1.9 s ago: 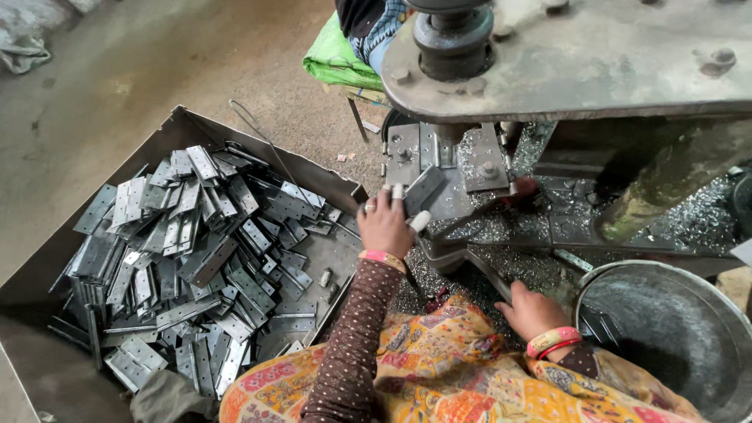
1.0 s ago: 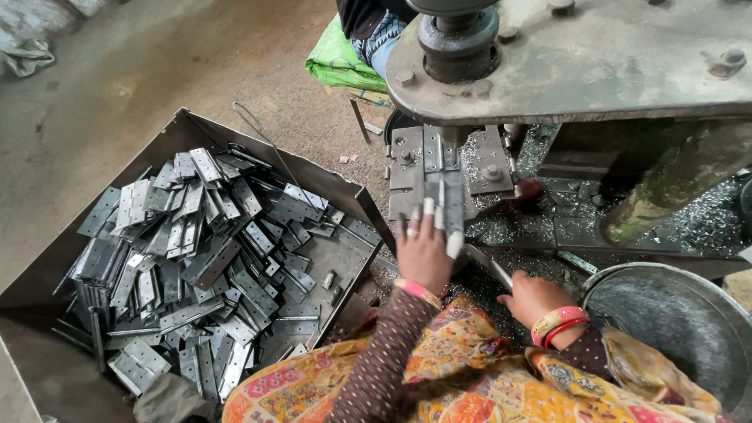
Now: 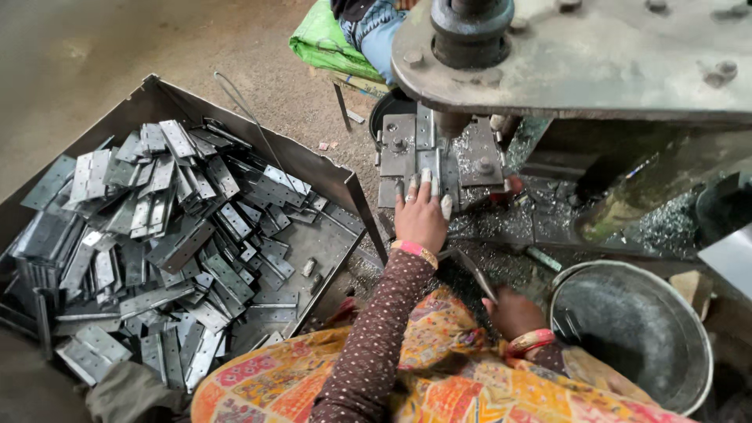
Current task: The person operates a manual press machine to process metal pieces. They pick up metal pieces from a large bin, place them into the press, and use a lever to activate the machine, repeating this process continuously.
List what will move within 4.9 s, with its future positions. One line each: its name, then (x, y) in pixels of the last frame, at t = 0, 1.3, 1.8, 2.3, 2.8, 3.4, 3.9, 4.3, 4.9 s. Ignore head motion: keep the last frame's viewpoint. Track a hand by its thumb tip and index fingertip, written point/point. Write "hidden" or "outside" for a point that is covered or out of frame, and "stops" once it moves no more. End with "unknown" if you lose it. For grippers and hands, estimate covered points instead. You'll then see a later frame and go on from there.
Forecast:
steel butt hinge: (437, 172) (436, 143) (428, 130) (431, 133) (438, 196) (421, 180) (427, 185) (435, 178) (434, 176)
metal press lever: (479, 277) (483, 276) (483, 271) (481, 275) (477, 250) (481, 255) (478, 261) (481, 274) (478, 277)
left hand: (441, 209)/(434, 194) (436, 191)/(435, 187) (429, 168)/(428, 168) (425, 171)/(424, 173) (436, 228)/(435, 214) (434, 197)/(431, 182) (440, 212)/(427, 188) (437, 211)/(432, 202) (431, 208)/(428, 206)
right hand: (485, 299)/(501, 298) (487, 304)/(508, 297) (485, 299)/(505, 294) (482, 293)/(497, 294) (482, 251)/(513, 228) (479, 267)/(499, 241) (479, 291)/(500, 273) (486, 292)/(502, 285) (483, 294)/(498, 289)

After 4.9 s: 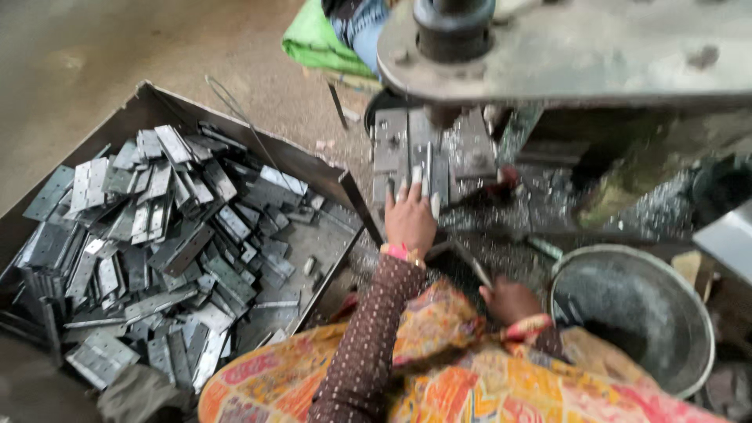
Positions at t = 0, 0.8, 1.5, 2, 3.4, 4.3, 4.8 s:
steel butt hinge: (429, 172) (426, 159) (432, 143) (426, 134) (430, 129) stops
steel butt hinge: hidden hidden hidden hidden (221, 280) (434, 199) (434, 173)
metal press lever: (477, 270) (477, 254) (477, 258) (480, 258) (492, 254) (485, 263) (481, 268)
left hand: (427, 203)/(424, 202) (426, 198)/(422, 193) (432, 183)/(430, 183) (422, 171)/(421, 172) (245, 266)/(234, 269) (440, 239)/(428, 221) (443, 206)/(431, 200)
right hand: (482, 287)/(497, 282) (477, 276)/(496, 269) (480, 283)/(498, 278) (480, 281)/(501, 275) (497, 282)/(520, 276) (488, 291)/(507, 286) (485, 292)/(507, 289)

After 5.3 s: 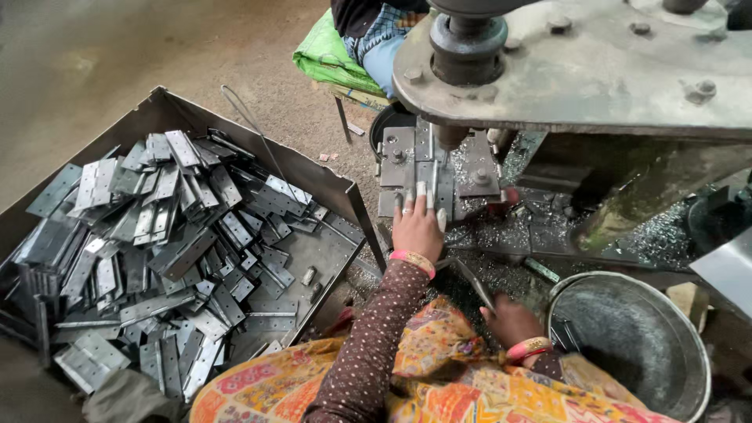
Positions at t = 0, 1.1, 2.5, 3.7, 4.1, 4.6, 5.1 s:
steel butt hinge: (435, 188) (430, 153) (429, 192) (433, 188) (431, 180) (434, 172) (432, 170)
metal press lever: (476, 284) (477, 280) (475, 260) (473, 268) (476, 279) (480, 276) (478, 284)
left hand: (437, 216)/(431, 210) (439, 191)/(430, 188) (438, 206)/(426, 197) (435, 222)/(427, 216) (437, 209)/(427, 206) (442, 197)/(431, 198) (434, 205)/(428, 199)
right hand: (483, 310)/(500, 306) (480, 303)/(498, 300) (474, 270)/(506, 241) (478, 294)/(495, 285) (481, 300)/(497, 295) (482, 300)/(504, 296) (481, 304)/(497, 298)

